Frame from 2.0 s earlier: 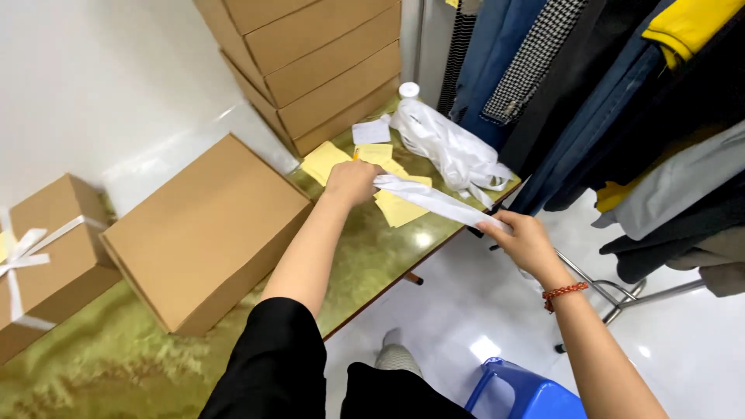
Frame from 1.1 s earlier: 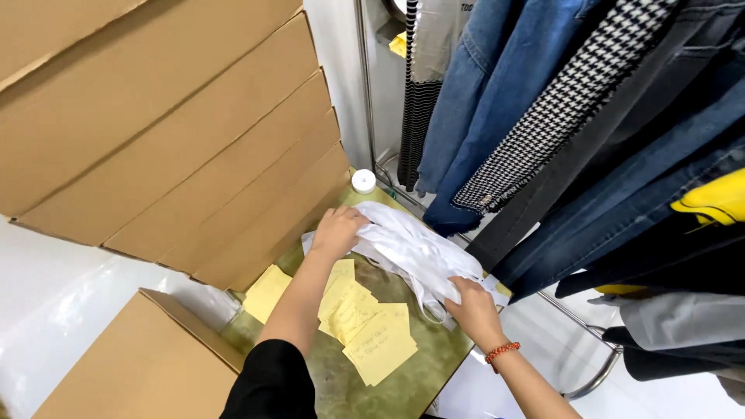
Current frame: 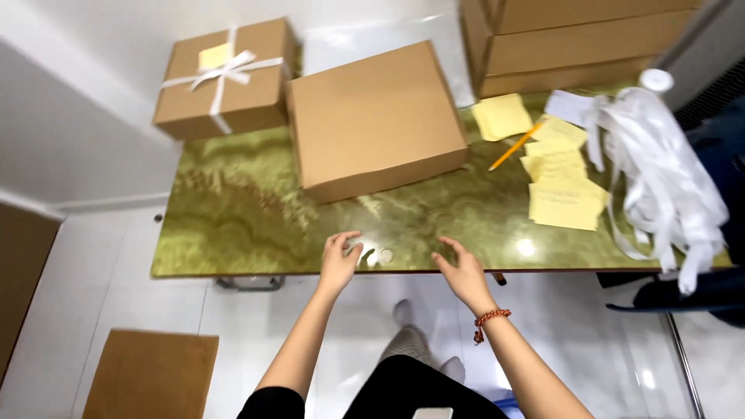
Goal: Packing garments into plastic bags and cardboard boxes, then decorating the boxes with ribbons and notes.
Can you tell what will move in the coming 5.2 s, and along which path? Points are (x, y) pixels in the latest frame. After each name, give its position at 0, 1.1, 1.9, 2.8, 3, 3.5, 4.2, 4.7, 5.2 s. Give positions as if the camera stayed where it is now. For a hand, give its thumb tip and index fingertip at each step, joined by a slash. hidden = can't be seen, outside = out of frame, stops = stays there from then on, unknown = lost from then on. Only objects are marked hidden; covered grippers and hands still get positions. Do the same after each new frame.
brown cardboard box with hinged lid: (375, 120) (403, 129) (389, 131) (393, 142) (380, 141) (384, 130) (366, 60) (372, 68) (372, 68)
black drawstring pants: hidden hidden hidden hidden hidden hidden (353, 81) (367, 94) (362, 93)
left hand: (360, 246)/(358, 234) (296, 196)/(292, 181) (291, 176)/(282, 169) (255, 174)/(266, 176) (256, 174)/(273, 174) (291, 176)/(291, 170) (298, 128)/(294, 116) (322, 141)/(310, 121) (312, 125)/(297, 87)
right hand: (433, 255)/(438, 237) (433, 147)/(482, 143) (431, 141)/(458, 165) (433, 169)/(454, 185) (432, 184)/(436, 189) (432, 128)/(437, 124) outside (408, 132)/(419, 84) (417, 118)/(420, 64)

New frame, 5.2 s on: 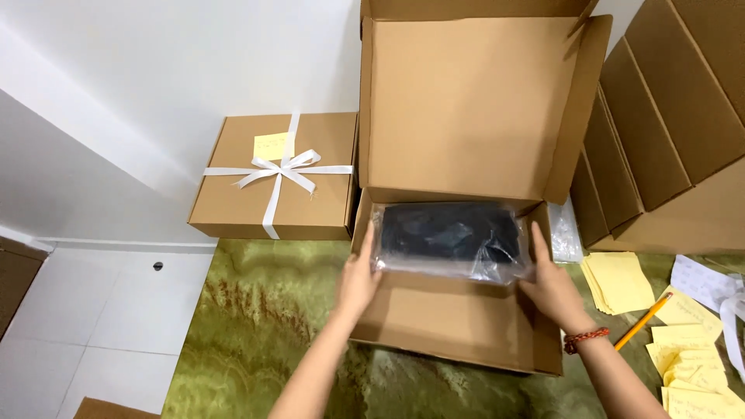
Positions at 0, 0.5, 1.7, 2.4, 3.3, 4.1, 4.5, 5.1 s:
clear plastic bag: (448, 244) (464, 242) (444, 393) (467, 384) (461, 405) (454, 413) (475, 353) (536, 347)
black drawstring pants: (448, 236) (457, 240) (447, 307) (447, 307) (447, 307) (441, 289) (448, 262) (460, 301)
left hand: (384, 271)/(371, 223) (361, 213)/(355, 190) (421, 400)/(440, 387) outside (442, 418)/outside (427, 415)/outside (356, 318)/(376, 307) (391, 284)/(392, 286)
right hand: (520, 286)/(531, 223) (577, 217)/(573, 194) outside/(601, 389) outside/(641, 406) outside/(464, 415) (439, 279)/(462, 287) (451, 247)/(451, 254) (470, 270)/(468, 272)

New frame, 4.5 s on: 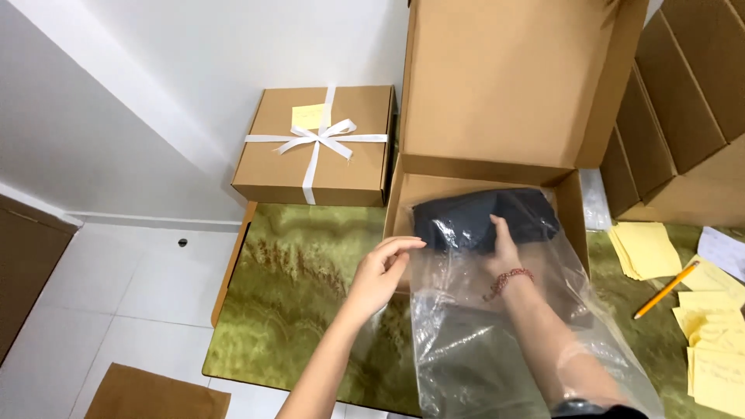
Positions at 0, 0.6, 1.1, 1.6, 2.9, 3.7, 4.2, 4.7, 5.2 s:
clear plastic bag: (506, 308) (573, 289) (553, 294) (476, 256) (444, 293) stops
black drawstring pants: (484, 220) (503, 245) (510, 265) (556, 285) outside outside outside outside outside
left hand: (405, 257)/(425, 246) (435, 231)/(434, 236) (391, 234)/(393, 238) (321, 230)/(324, 232) (373, 300)/(345, 273) outside outside outside outside
right hand: (486, 209)/(483, 219) (509, 222)/(505, 228) (497, 237)/(508, 237) (546, 251)/(556, 248) (688, 406)/(679, 385) outside outside outside outside

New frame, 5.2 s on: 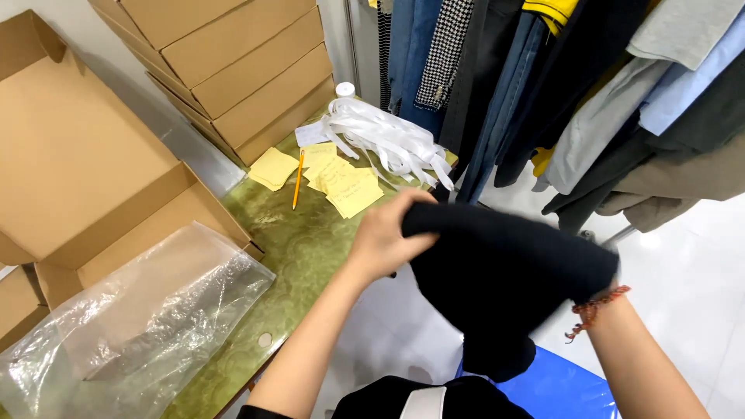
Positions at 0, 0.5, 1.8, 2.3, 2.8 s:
black drawstring pants: (501, 274) (479, 248) (482, 250) (496, 225) (559, 199)
left hand: (434, 240)/(435, 198) (411, 224)/(421, 219) (438, 202)/(458, 208) (452, 268)/(441, 227) (432, 164)/(426, 156)
right hand: (544, 206)/(527, 192) (514, 246)/(518, 214) (527, 207)/(527, 206) (543, 136)/(540, 143) (711, 73)/(727, 93)

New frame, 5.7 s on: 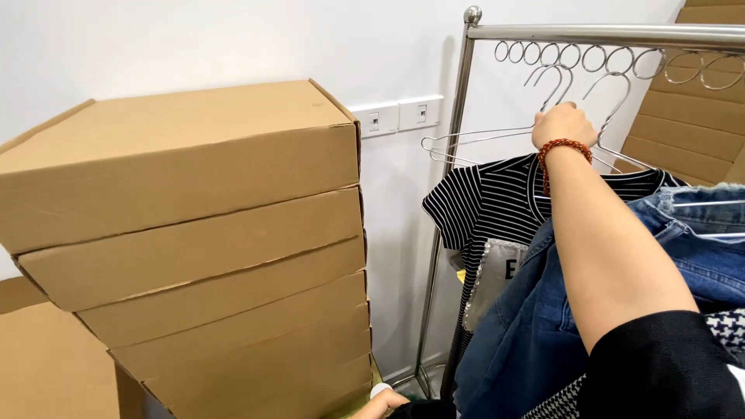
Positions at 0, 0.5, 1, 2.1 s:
silver wire hanger: (536, 140) (501, 118) (520, 123) outside
right hand: (541, 116)/(568, 118) (555, 99)/(536, 114) (536, 117)/(515, 117) outside

